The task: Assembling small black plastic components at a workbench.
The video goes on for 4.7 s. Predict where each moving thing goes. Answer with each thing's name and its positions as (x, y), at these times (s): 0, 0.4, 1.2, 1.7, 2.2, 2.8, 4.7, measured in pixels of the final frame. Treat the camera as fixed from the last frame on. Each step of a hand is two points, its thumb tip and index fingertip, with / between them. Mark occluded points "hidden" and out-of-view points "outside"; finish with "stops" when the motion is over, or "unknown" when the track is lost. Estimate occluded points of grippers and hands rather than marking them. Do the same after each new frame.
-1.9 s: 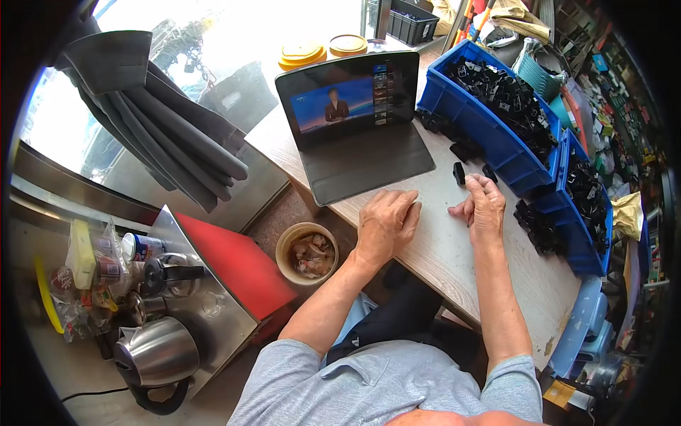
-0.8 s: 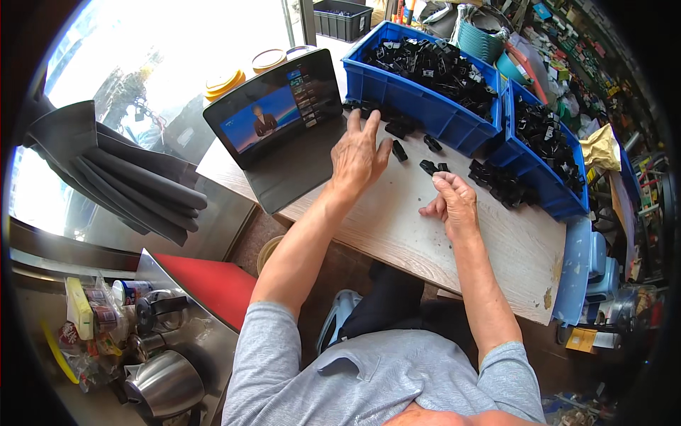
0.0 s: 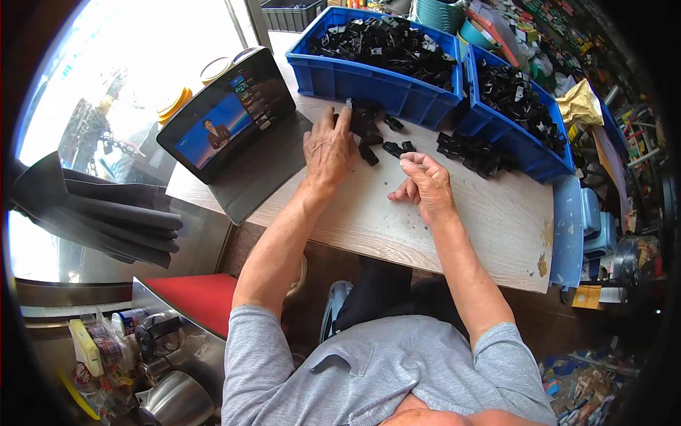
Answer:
black plastic clip housing: (393, 149) hidden hidden (417, 181) (419, 180) (427, 182) (552, 198)
black plastic clip housing: (409, 147) (409, 147) (409, 147) (409, 147) (409, 147) (409, 147) (428, 159)
black plastic clip cover: hidden hidden hidden (490, 180) (477, 187) (466, 187) (552, 198)
left hand: (349, 138)/(348, 114) (394, 160)/(402, 149) (409, 166)/(418, 156) (407, 187)/(412, 178) (409, 188)/(416, 178) (419, 189)/(424, 176) (419, 165)/(427, 155)
right hand: (405, 162)/(400, 159) (438, 170)/(435, 166) (494, 167)/(494, 169) (491, 175)/(490, 179) (480, 191)/(483, 180) (470, 196)/(474, 190) (534, 194)/(535, 193)

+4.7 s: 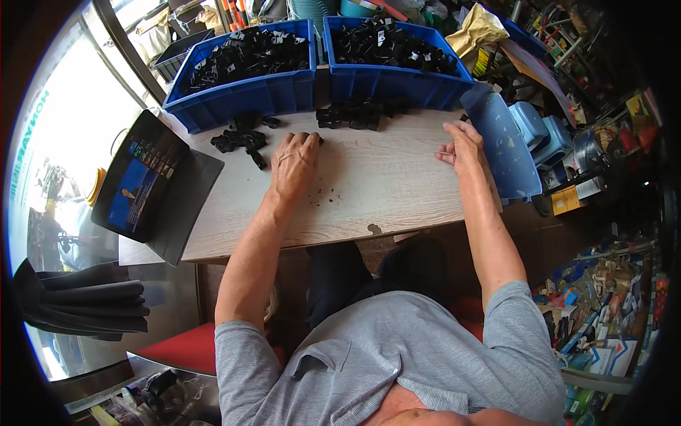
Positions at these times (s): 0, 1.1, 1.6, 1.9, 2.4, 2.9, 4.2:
black plastic clip housing: (319, 140) (324, 136) (322, 138) (324, 138) (323, 137) (331, 137) (378, 149)
black plastic clip cover: hidden (380, 134) (380, 130) (381, 130) (384, 126) (373, 147) (382, 150)
left hand: (312, 148)/(315, 136) (318, 142)/(312, 138) (316, 148)/(317, 135) (315, 146)/(318, 135) (315, 145)/(317, 135) (324, 146)/(326, 131) (364, 161)/(374, 146)
right hand: (443, 124)/(447, 123) (377, 145)/(381, 144) (388, 142)/(390, 130) (383, 136)/(385, 126) (383, 133)/(385, 130) (378, 149)/(382, 141) (379, 160)/(372, 148)

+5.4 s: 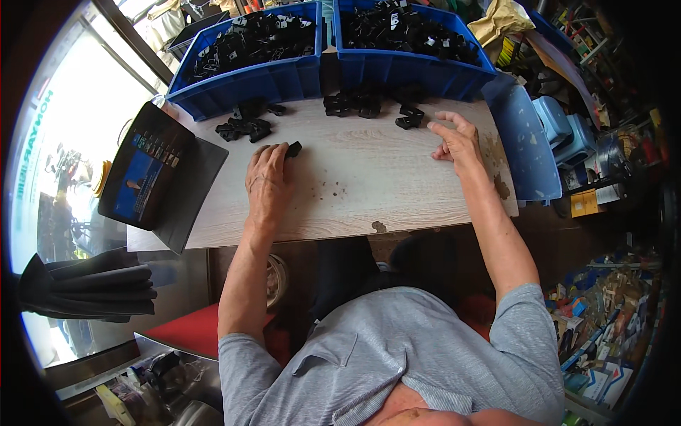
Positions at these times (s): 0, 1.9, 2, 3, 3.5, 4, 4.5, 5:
black plastic clip housing: (293, 149) (293, 150) (293, 150) (315, 147) (318, 139) (372, 129) (371, 145) (369, 149)
black plastic clip cover: (406, 122) (395, 125) (394, 123) (394, 121) (388, 123) (380, 134) (374, 145) (371, 149)
black plastic clip cover: (412, 112) (408, 126) stops
left hand: (285, 162)/(287, 142) (386, 130)/(385, 123) (383, 130)/(383, 122) (307, 158)/(308, 142) (317, 149)/(312, 135) (367, 136)/(369, 126) (358, 151)/(365, 137) (353, 162)/(365, 146)
right hand: (432, 123)/(435, 116) (413, 134)/(414, 132) (413, 134)/(415, 132) (398, 130)/(406, 123) (391, 132)/(399, 132) (376, 147)/(380, 148) (369, 156)/(372, 145) (367, 161)/(366, 146)

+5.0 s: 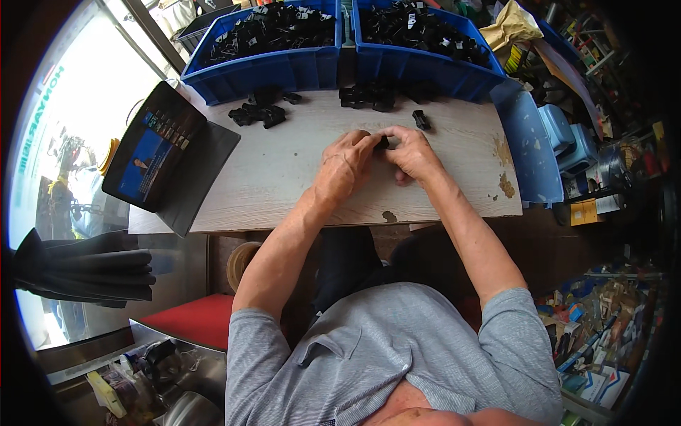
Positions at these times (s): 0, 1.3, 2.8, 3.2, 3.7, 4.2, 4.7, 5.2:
black plastic clip housing: (382, 142) (449, 122) hidden hidden hidden hidden hidden hidden
black plastic clip cover: (384, 142) (449, 123) hidden hidden hidden hidden hidden hidden
black plastic clip cover: (421, 119) (421, 119) (404, 142) (405, 144) (402, 145) (398, 140) (440, 130) hidden
black plastic clip housing: (273, 117) (280, 113) (397, 142) (400, 145) (398, 146) (397, 140) (439, 131) hidden
black plastic clip housing: (291, 97) (291, 97) (291, 97) (291, 97) (291, 97) (291, 97) (307, 102) (323, 107)
left hand: (366, 153)/(379, 138) (280, 126)/(278, 113) (381, 145)/(397, 135) (383, 149)/(402, 138) (380, 152)/(392, 129) (377, 119)/(381, 102) (305, 100)/(310, 88) (317, 111)/(326, 99)
right hand: (380, 153)/(379, 139) (451, 130)/(455, 131) (400, 150)/(397, 138) (398, 153)/(396, 141) (397, 154)/(398, 143) (396, 150)/(403, 143) (443, 136)/(447, 136) (465, 126)/(467, 128)

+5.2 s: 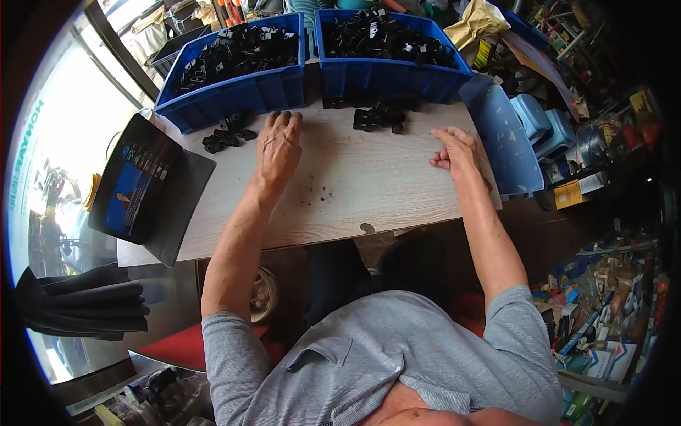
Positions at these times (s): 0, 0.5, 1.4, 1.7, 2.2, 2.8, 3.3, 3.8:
black plastic clip housing: (293, 127) (309, 131) (366, 146) (364, 143) (381, 149) (384, 155) (391, 141) hidden
black plastic clip cover: hidden (398, 129) (385, 148) (377, 148) (387, 148) (389, 154) (391, 140) hidden
black plastic clip housing: hidden hidden hidden hidden (246, 134) (246, 134) (269, 134) (292, 135)
left hand: (287, 131)/(294, 117) (300, 143)/(307, 131) (365, 152)/(363, 138) (362, 150)/(361, 136) (369, 151)/(379, 138) (373, 167)/(385, 144) (250, 137)/(253, 120) (280, 146)/(288, 125)
right hand: (435, 128)/(438, 129) (399, 126)/(404, 129) (392, 156)/(392, 141) (383, 158)/(385, 149) (386, 158)/(384, 146) (385, 161)/(383, 151) (394, 149)/(400, 146) (440, 124)/(444, 120)

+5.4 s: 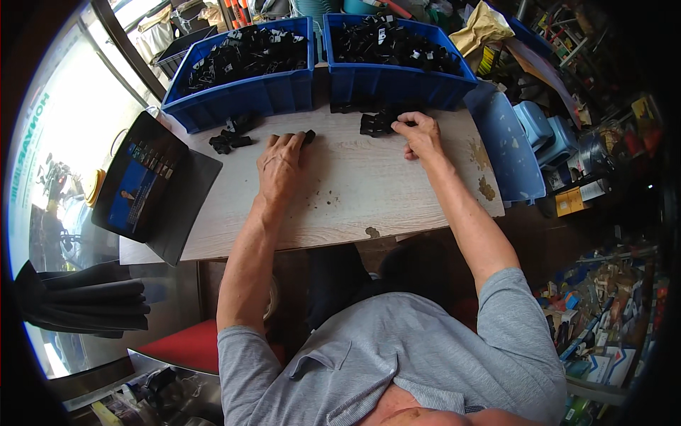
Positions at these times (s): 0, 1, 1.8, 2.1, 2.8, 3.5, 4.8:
black plastic clip housing: (309, 136) (307, 137) (362, 143) (355, 141) (355, 154) (363, 160) (462, 129)
black plastic clip cover: (405, 122) (408, 130) (369, 143) (362, 142) (358, 154) (366, 160) (462, 129)
black plastic clip housing: (243, 141) (243, 141) (243, 141) (243, 141) (243, 141) (243, 141) (277, 140)
left hand: (303, 146)/(302, 134) (302, 145)/(301, 135) (353, 146)/(357, 139) (348, 144)/(351, 135) (341, 159)/(349, 146) (345, 173)/(358, 155) (279, 138)/(274, 132)
right hand: (393, 123)/(397, 119) (394, 130)/(400, 127) (365, 152)/(366, 143) (359, 155)/(361, 146) (357, 164)/(356, 153) (359, 170)/(354, 159) (413, 130)/(416, 126)

